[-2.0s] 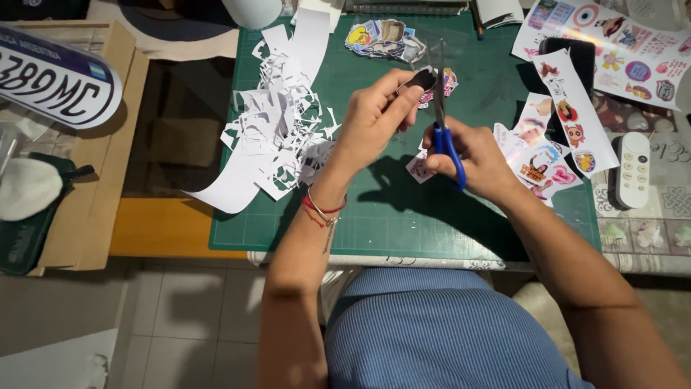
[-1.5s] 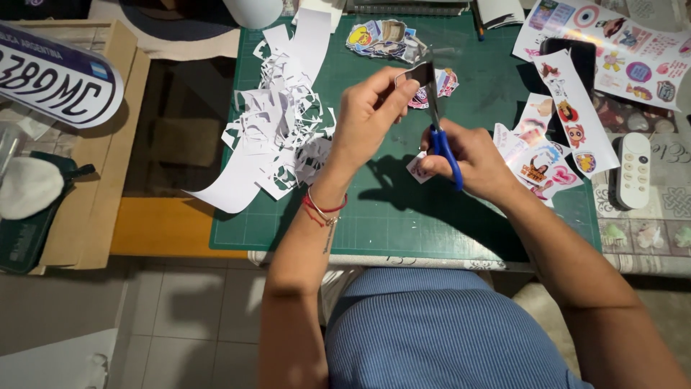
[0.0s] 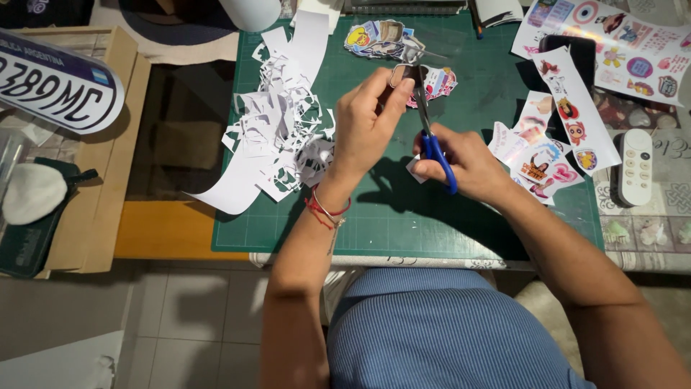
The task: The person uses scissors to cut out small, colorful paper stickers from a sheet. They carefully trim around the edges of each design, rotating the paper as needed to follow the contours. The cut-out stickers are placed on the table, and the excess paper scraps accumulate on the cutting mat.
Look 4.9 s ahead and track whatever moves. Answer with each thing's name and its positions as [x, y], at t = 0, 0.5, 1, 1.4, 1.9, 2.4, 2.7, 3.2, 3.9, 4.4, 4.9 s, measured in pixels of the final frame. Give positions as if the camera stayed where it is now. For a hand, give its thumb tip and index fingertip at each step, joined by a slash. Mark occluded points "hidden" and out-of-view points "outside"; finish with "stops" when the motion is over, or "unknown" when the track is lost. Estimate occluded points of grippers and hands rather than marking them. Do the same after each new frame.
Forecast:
blue-handled scissors: [426, 128] [429, 125] [429, 126] [429, 126] [429, 126] [429, 127] [428, 127] [434, 127] [444, 123] stops
dark sticker with white border: [408, 78] [411, 80] [412, 81] [411, 78] [411, 78] [410, 79] [410, 77] [419, 80] [429, 87] stops
left hand: [408, 84]/[393, 104] [413, 88]/[399, 106] [414, 89]/[397, 109] [409, 86]/[398, 107] [410, 85]/[398, 108] [408, 86]/[398, 108] [408, 86]/[399, 107] [414, 88]/[405, 111] [428, 96]/[416, 121] [425, 95]/[415, 120] [422, 95]/[413, 121]
right hand: [413, 166]/[419, 154] [416, 163]/[418, 150] [418, 163]/[419, 150] [418, 163]/[417, 149] [417, 164]/[417, 150] [417, 164]/[417, 149] [417, 166]/[417, 149] [423, 169]/[420, 147] [437, 167]/[421, 138] [433, 167]/[424, 147] [429, 169]/[426, 149]

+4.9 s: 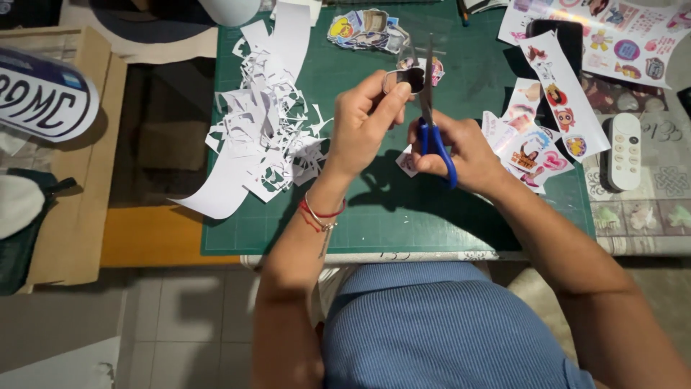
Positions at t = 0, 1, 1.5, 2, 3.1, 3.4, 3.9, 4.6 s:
dark sticker with white border: [407, 80] [422, 86] [424, 85] [425, 83] [420, 83] stops
left hand: [405, 89]/[398, 116] [420, 88]/[420, 122] [420, 93]/[429, 110] [414, 93]/[430, 103] [411, 89]/[415, 111] [412, 89]/[411, 114] [407, 89]/[400, 116] [414, 94]/[410, 121]
right hand: [417, 165]/[414, 143] [415, 159]/[411, 132] [416, 157]/[414, 131] [416, 159]/[412, 130] [412, 159]/[408, 131] [410, 161]/[410, 134] [422, 170]/[406, 131] [425, 165]/[411, 134]

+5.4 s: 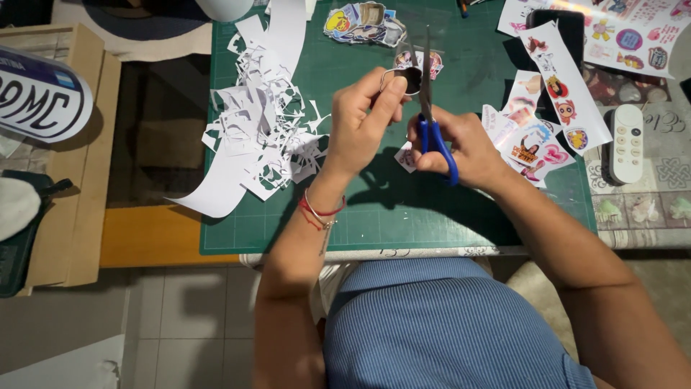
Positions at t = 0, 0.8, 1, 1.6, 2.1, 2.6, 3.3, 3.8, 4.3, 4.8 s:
blue-handled scissors: [426, 112] [436, 107] [435, 107] [427, 111] [423, 113] [419, 119] [418, 120] [417, 126] [416, 125] [458, 98]
dark sticker with white border: [405, 80] [420, 84] [419, 84] [401, 80] [396, 79] [395, 89] [392, 90] [391, 94] [392, 94] [427, 99]
left hand: [401, 83]/[396, 112] [412, 88]/[424, 108] [410, 87]/[421, 111] [397, 81]/[386, 111] [390, 78]/[381, 105] [393, 82]/[381, 107] [391, 82]/[387, 99] [389, 90]/[385, 108] [387, 84]/[374, 112] [428, 101]/[410, 122]
right hand: [416, 164]/[415, 142] [415, 170]/[410, 138] [416, 168]/[413, 137] [419, 166]/[418, 146] [415, 164]/[420, 148] [412, 174]/[409, 150] [415, 176]/[415, 158] [416, 182]/[412, 161] [413, 179]/[411, 158] [423, 117]/[429, 109]

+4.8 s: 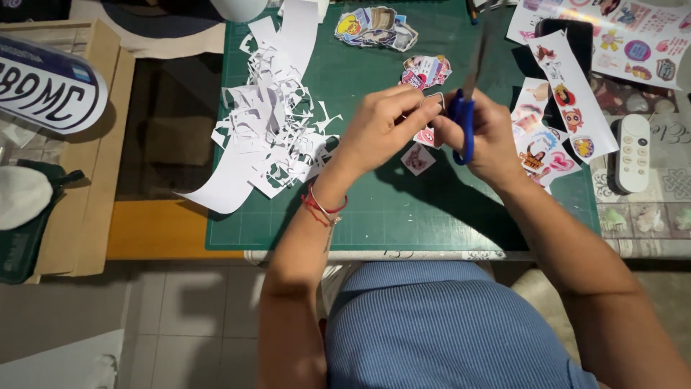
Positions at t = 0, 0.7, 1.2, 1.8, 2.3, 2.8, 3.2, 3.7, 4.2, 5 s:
blue-handled scissors: [466, 103] [521, 109] [506, 111] [489, 114] [421, 131] [457, 112] [480, 80] [472, 85] [465, 87] [474, 90]
dark sticker with white border: [435, 103] hidden hidden hidden [413, 91] stops
rectangular pink-red sticker: [425, 137] [425, 137] [425, 137] [425, 137] [427, 145] [431, 119] [437, 91] [430, 102] [417, 96] [432, 97]
left hand: [437, 104]/[418, 125] [406, 80]/[398, 84] [405, 84]/[405, 86] [311, 89]/[329, 84] [304, 113]/[294, 106] [400, 89]/[395, 82] [428, 99]/[427, 108] [428, 103]/[423, 118] [417, 90]/[415, 107] [430, 109]/[419, 125]
right hand: [430, 121]/[437, 113] [493, 95]/[498, 93] [455, 97]/[460, 100] [449, 114]/[449, 108] [432, 141]/[448, 124] [435, 127]/[442, 105] [439, 110]/[454, 85] [431, 120]/[449, 93] [427, 123]/[441, 96] [429, 120]/[446, 100]

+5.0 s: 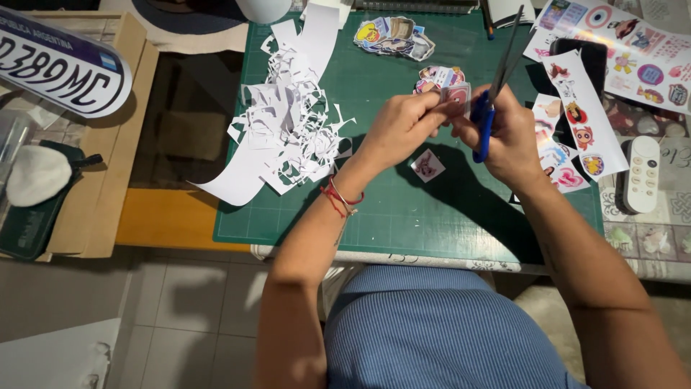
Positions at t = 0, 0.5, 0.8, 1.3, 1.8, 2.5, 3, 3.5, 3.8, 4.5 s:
blue-handled scissors: [491, 97] [502, 93] [503, 92] [492, 98] [441, 128] [437, 128] [437, 129] [439, 127] [440, 127] [447, 123]
rectangular pink-red sticker: [456, 97] [466, 102] [466, 103] [454, 104] [412, 69] [419, 81] [416, 82] [417, 85] [419, 88] [428, 97]
left hand: [448, 113]/[436, 128] [422, 105]/[410, 106] [416, 101]/[430, 90] [449, 114]/[451, 110] [414, 78]/[416, 88] [422, 86]/[405, 107] [421, 84]/[404, 108] [422, 87]/[411, 108] [426, 89]/[412, 113] [436, 98]/[429, 119]
right hand: [446, 124]/[464, 106] [459, 118]/[473, 101] [459, 119]/[473, 103] [447, 127]/[462, 111] [421, 172]/[422, 138] [423, 175]/[423, 143] [420, 174]/[427, 151] [420, 169]/[425, 152] stops

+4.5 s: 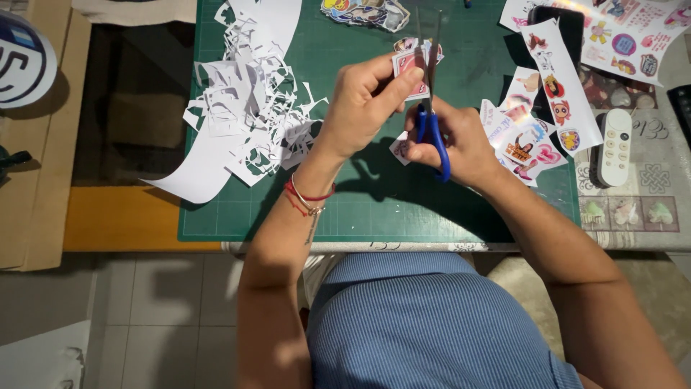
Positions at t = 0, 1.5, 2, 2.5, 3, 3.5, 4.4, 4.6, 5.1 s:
rectangular pink-red sticker: [411, 73] [413, 68] [419, 76] [410, 69] [387, 60] [392, 68] [388, 69] [387, 68] [398, 79]
left hand: [418, 73]/[410, 98] [412, 66]/[403, 94] [421, 74]/[401, 101] [412, 73]/[415, 76] [396, 56]/[399, 67] [403, 61]/[404, 71] [399, 61]/[401, 71] [397, 62]/[399, 72] [407, 70]/[410, 80]

